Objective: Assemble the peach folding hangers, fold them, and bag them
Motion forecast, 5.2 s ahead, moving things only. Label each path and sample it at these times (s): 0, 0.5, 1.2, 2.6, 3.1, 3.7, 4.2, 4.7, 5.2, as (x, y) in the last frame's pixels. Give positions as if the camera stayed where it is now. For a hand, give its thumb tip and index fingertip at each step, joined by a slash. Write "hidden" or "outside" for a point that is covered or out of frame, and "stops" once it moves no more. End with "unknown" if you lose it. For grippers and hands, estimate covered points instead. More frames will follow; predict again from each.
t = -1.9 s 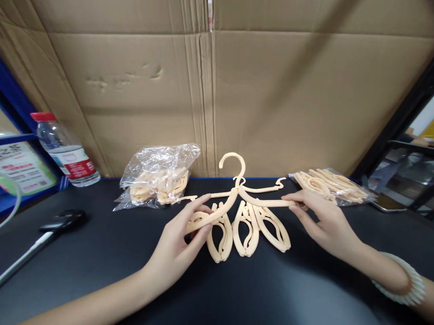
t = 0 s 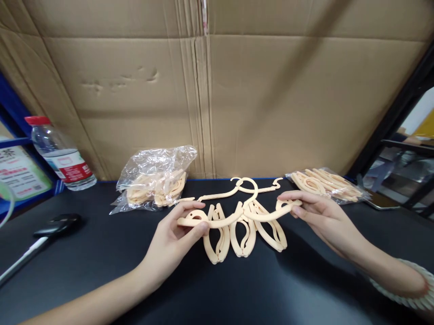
peach folding hanger: (216, 237) (216, 237) (216, 237) (216, 237) (216, 237) (210, 223) (209, 220) (209, 216) (211, 229)
peach folding hanger: (243, 232) (243, 232) (243, 232) (243, 232) (243, 232) (237, 227) (235, 223) stops
peach folding hanger: (270, 229) (270, 229) (270, 229) (270, 229) (270, 229) (265, 228) (261, 223) stops
peach folding hanger: (243, 212) (246, 243) (242, 245) (242, 261) (287, 207) (289, 226) (278, 214) (280, 216) (286, 224)
left hand: (209, 221)/(203, 208) (219, 230)/(208, 233) (227, 246)/(226, 231) (229, 254)/(230, 236) (221, 253)/(236, 246) (227, 289)/(244, 250) (225, 278)/(240, 241) (223, 272)/(236, 234) (223, 260)/(234, 229)
right hand: (289, 207)/(280, 199) (281, 218)/(285, 209) (280, 296)/(254, 242) (284, 305)/(252, 267) (286, 202)/(294, 215) (288, 241)/(277, 217) (276, 244)/(260, 231) (280, 218)/(270, 209) (281, 198)/(269, 187)

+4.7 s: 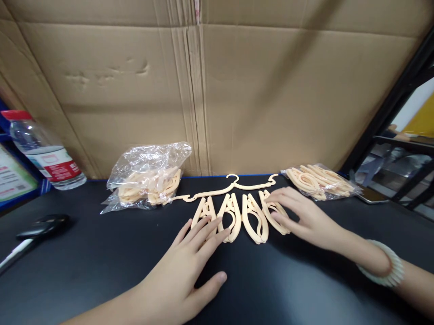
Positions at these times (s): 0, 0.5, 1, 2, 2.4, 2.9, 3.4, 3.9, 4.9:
peach folding hanger: (204, 214) (206, 227) stops
peach folding hanger: (275, 212) (281, 221) stops
peach folding hanger: (234, 185) (234, 185) (246, 177) (237, 190) (235, 193) (234, 192) (233, 194) (248, 254) (236, 251)
left hand: (219, 270)/(232, 231) (218, 258)/(229, 227) (212, 248)/(220, 221) (206, 228)/(210, 210) (203, 216)/(204, 207) (202, 217)/(203, 209) (201, 216)/(201, 210) (213, 237)/(210, 219) (218, 250)/(216, 202)
right hand: (275, 214)/(265, 205) (276, 195)/(264, 184) (277, 187)/(275, 190) (289, 203)/(286, 202) (290, 205)/(280, 201) (289, 201)/(279, 198) (284, 208)/(275, 195) (279, 213)/(280, 205) (279, 293)/(251, 247)

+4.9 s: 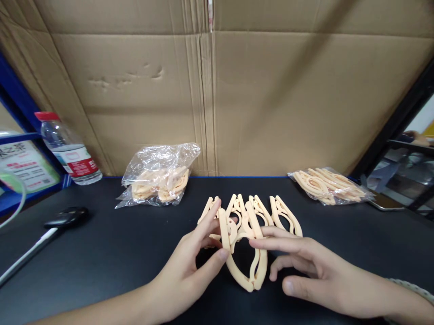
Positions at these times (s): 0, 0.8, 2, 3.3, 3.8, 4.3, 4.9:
peach folding hanger: (209, 212) (209, 212) (209, 212) (209, 212) (208, 214) (205, 195) (204, 191)
peach folding hanger: (236, 214) (236, 214) (236, 214) (236, 214) (232, 215) (224, 195) (226, 192)
peach folding hanger: (262, 213) (262, 213) (262, 213) (262, 213) (256, 217) (240, 187) (243, 185)
peach folding hanger: (285, 218) (285, 218) (285, 218) (285, 218) (276, 211) (256, 183) (259, 185)
peach folding hanger: (244, 247) (250, 237) (248, 249) (301, 215) (291, 209) (282, 196) (274, 184)
left hand: (226, 246)/(224, 200) (223, 279)/(239, 232) (223, 266)/(248, 243) (222, 279)/(250, 255) (232, 290)/(242, 243) (214, 230)/(223, 213) (215, 233)/(220, 213)
right hand: (285, 290)/(258, 244) (282, 262)/(261, 231) (279, 278)/(260, 258) (292, 212)/(311, 223) (275, 259)/(261, 219) (248, 199)/(247, 185) (265, 215)/(259, 209)

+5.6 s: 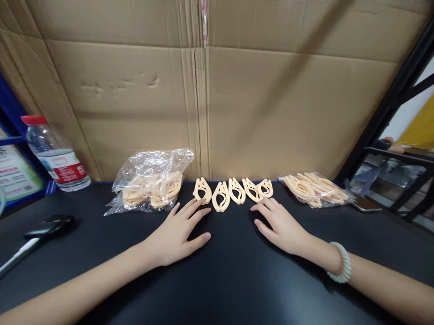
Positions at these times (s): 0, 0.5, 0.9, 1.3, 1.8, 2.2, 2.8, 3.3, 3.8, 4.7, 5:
clear plastic bag: (155, 166) (155, 166) (155, 166) (156, 166) (176, 170) (236, 229) (247, 251) (244, 257) (239, 253) (242, 259) (243, 258)
left hand: (208, 234)/(211, 212) (217, 246)/(226, 219) (207, 236)/(218, 223) (192, 215)/(200, 202) (185, 209)/(199, 190) (209, 266)/(244, 265) (229, 314)/(244, 306) (220, 269)/(240, 255) (228, 250)/(236, 247) (230, 279)/(239, 233) (230, 281)/(241, 236)
right hand: (258, 219)/(252, 213) (258, 219)/(252, 213) (259, 221)/(252, 213) (260, 222)/(251, 214) (260, 222)/(251, 214) (273, 200)/(263, 195) (257, 245)/(244, 211) (252, 262)/(238, 226) (243, 283)/(230, 231) (251, 236)/(243, 210) (251, 251)/(238, 218)

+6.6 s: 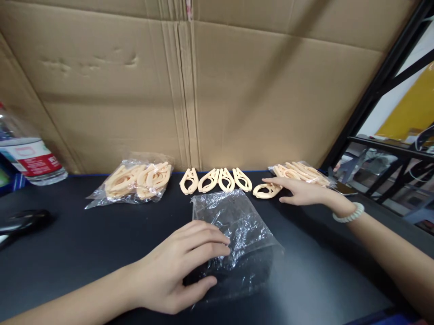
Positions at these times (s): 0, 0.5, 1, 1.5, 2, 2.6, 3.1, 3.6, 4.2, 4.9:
peach folding hanger: (267, 190) (275, 185) (264, 193) (254, 237) (239, 220) (237, 218) (237, 212) (235, 212) (233, 213) (251, 218)
clear plastic bag: (232, 241) (234, 231) (233, 231) (229, 226) (222, 226) (223, 229) (223, 230) (225, 232) (230, 234) (239, 238)
left hand: (212, 277)/(234, 257) (210, 258)/(229, 256) (208, 256)/(232, 252) (206, 257)/(238, 239) (206, 260)/(238, 237) (205, 264)/(239, 238) (206, 264)/(239, 240) (206, 267)/(240, 243) (206, 275)/(244, 251) (212, 279)/(246, 247)
right hand: (279, 198)/(261, 181) (280, 187)/(273, 184) (277, 189)/(277, 179) (282, 255)/(251, 251) (250, 246)/(245, 250) (264, 243)/(260, 252) (239, 281)/(234, 252) (235, 307)/(231, 250) outside/(220, 252) (259, 274)/(242, 251)

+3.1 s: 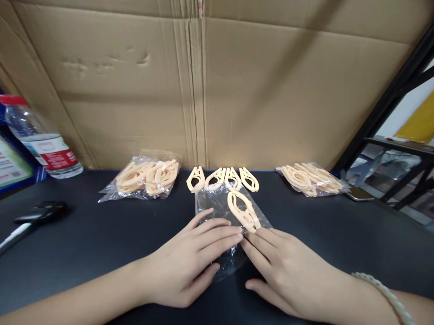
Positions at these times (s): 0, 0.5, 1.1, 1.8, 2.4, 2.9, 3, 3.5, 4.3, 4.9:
peach folding hanger: (249, 179) (249, 179) (249, 179) (249, 179) (249, 179) (248, 180) (248, 180) (268, 192) (269, 204) (231, 240)
peach folding hanger: (244, 212) (243, 212) (240, 213) (258, 220) (251, 211) stops
clear plastic bag: (231, 230) (232, 231) (237, 234) (246, 239) (240, 237) (242, 241) (243, 243) (242, 242) (238, 242) (234, 237)
left hand: (212, 263)/(247, 241) (212, 266)/(248, 244) (212, 273)/(252, 253) (218, 278)/(254, 249) (216, 276)/(250, 239) (216, 276)/(245, 254) (217, 276)/(242, 259) (216, 267)/(241, 260) (215, 259)/(240, 251) (214, 257)/(238, 243)
right hand: (246, 282)/(241, 252) (241, 309)/(238, 251) outside/(227, 252) (266, 277)/(249, 253) (250, 307)/(245, 252) (260, 178)/(241, 173) (256, 177)/(240, 173) (283, 192)/(275, 193) (289, 185)/(290, 179) (251, 289)/(231, 274)

